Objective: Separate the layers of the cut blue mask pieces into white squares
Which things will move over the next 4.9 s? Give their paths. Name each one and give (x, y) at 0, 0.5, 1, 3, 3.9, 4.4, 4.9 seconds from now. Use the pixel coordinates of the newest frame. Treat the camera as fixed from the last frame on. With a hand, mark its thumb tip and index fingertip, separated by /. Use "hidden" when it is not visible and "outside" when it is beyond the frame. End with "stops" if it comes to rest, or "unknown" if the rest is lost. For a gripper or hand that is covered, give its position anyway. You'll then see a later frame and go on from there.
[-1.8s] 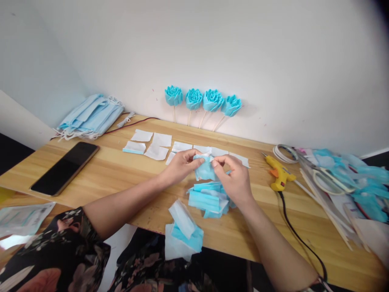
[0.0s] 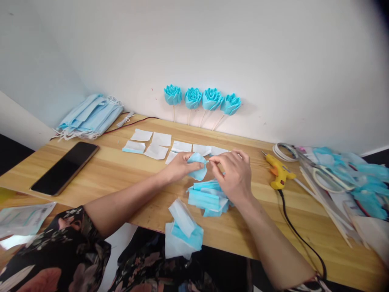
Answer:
blue and white mask square: (198, 166) (199, 161) (205, 169) (214, 163) (215, 163) (216, 163) (218, 164)
right hand: (216, 160)/(213, 163) (224, 154)/(218, 150) (208, 162)/(210, 147) (222, 155)/(224, 143) stops

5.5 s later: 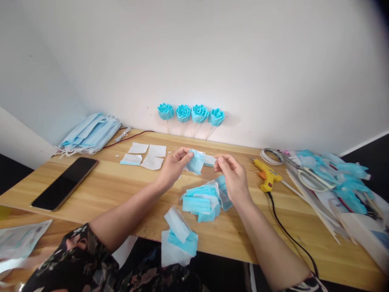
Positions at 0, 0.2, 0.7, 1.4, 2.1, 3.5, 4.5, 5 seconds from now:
blue and white mask square: (195, 162) (198, 164) (197, 171) (199, 168) (194, 167) (202, 159) (207, 163) (207, 159)
left hand: (196, 153)/(194, 156) (198, 154)/(196, 159) (199, 156)/(188, 169) (198, 153)/(195, 165) (198, 154)/(194, 161) (196, 154)/(193, 156) (205, 167)/(200, 171) (206, 167)/(203, 172)
right hand: (219, 157)/(214, 159) (214, 160)/(208, 169) (208, 165)/(208, 173) (212, 162)/(210, 169) (213, 160)/(207, 162) (207, 166)/(208, 174) (209, 167)/(210, 172) (208, 165)/(212, 175)

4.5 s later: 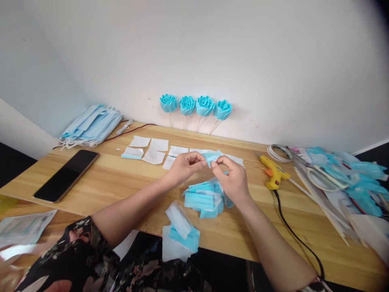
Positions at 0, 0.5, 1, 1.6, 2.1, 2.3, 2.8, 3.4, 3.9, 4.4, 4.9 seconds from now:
blue and white mask square: (211, 158) (211, 155) (212, 158) (219, 154) (216, 154) (215, 155) (215, 154) (216, 155) (215, 156) stops
left hand: (209, 162)/(204, 166) (211, 163)/(206, 167) (203, 161)/(201, 164) (200, 150)/(197, 156) (197, 145)/(192, 160) (199, 148)/(191, 159) (199, 149)/(197, 152) (191, 140)/(186, 147) (143, 126)/(143, 132) (119, 144)/(117, 146) (113, 145)/(111, 148)
right hand: (213, 163)/(214, 168) (213, 160)/(216, 171) (214, 159)/(217, 168) (225, 153)/(224, 160) (220, 155)/(219, 158) (219, 156)/(218, 160) (219, 156)/(219, 159) (218, 156)/(218, 159) stops

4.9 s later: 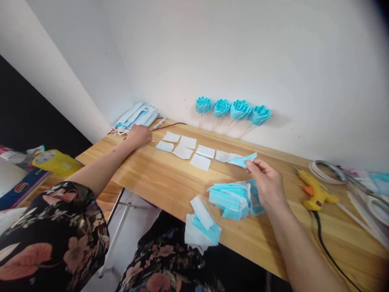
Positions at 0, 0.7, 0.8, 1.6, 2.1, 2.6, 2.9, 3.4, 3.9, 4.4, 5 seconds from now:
blue and white mask square: (243, 161) (245, 158) (243, 155) (245, 163) (242, 162) (238, 161) (238, 162) (235, 160) (235, 162) (236, 160) (244, 163)
left hand: (151, 137)/(148, 139) (240, 147)/(245, 163) (245, 151)/(244, 156) (241, 152)/(239, 159) (240, 162)/(238, 157) (235, 157)/(236, 145) (234, 158)/(235, 144) (241, 163)/(237, 145) (239, 166)/(239, 146) (234, 156)/(231, 141) (238, 164)/(237, 165)
right hand: (247, 161)/(246, 164) (254, 162)/(248, 167) (259, 159)/(249, 166) (255, 159)/(249, 166) (254, 159)/(249, 168) (246, 163)/(244, 170) (247, 162)/(243, 170) (245, 163)/(239, 167) (241, 167)/(238, 172) (242, 165)/(239, 169) (243, 165)/(244, 173)

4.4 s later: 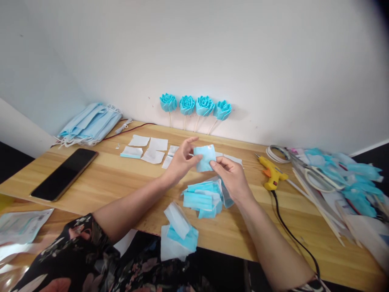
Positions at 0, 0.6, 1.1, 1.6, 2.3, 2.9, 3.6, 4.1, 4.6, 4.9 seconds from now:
blue and white mask square: (205, 157) (212, 159) (211, 160) (212, 160) (210, 160) (209, 158) (203, 161) (200, 169) (194, 170) (195, 167)
left hand: (202, 155)/(198, 139) (207, 161)/(206, 163) (205, 162)/(206, 166) (207, 162)/(206, 165) (204, 162)/(204, 166) (201, 151)/(203, 150) (205, 160)/(204, 143) (181, 138)/(179, 128) (185, 145)/(189, 136) (188, 149)/(195, 145)
right hand: (210, 162)/(209, 166) (211, 162)/(213, 169) (211, 163)/(211, 169) (211, 163)/(211, 169) (210, 163)/(211, 169) (213, 161)/(212, 166) (216, 161)/(215, 148) (205, 162)/(202, 159) (197, 163)/(189, 158) (201, 157)/(194, 156)

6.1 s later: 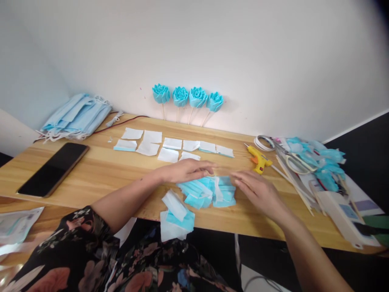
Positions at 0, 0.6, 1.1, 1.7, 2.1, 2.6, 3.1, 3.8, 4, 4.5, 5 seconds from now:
pleated blue mask piece: (178, 211) (175, 208) (211, 178) (208, 155) (216, 155) (228, 151) (220, 152) (208, 148) (205, 146) (207, 151) (205, 147)
thin white mask layer: (171, 230) (168, 227) (207, 189) (211, 166) (208, 165) (214, 185) (211, 183) stops
left hand: (207, 174)/(221, 169) (207, 167)/(216, 164) (211, 173)/(210, 181) (207, 163)/(210, 141) (205, 167)/(210, 141) (215, 185)/(216, 185) (212, 164)/(210, 168) (204, 152)/(198, 161) (201, 150)/(195, 158) (203, 153)/(196, 160) (204, 148)/(196, 156)
right hand: (237, 181)/(227, 175) (176, 244)/(168, 228) (213, 178)/(210, 178) (217, 145)/(211, 153) (220, 145)/(220, 149) (230, 140)/(230, 139) (224, 143)/(226, 138) (210, 150)/(208, 150) (210, 151)/(208, 151) (216, 148)/(209, 153) (208, 152)/(207, 156)

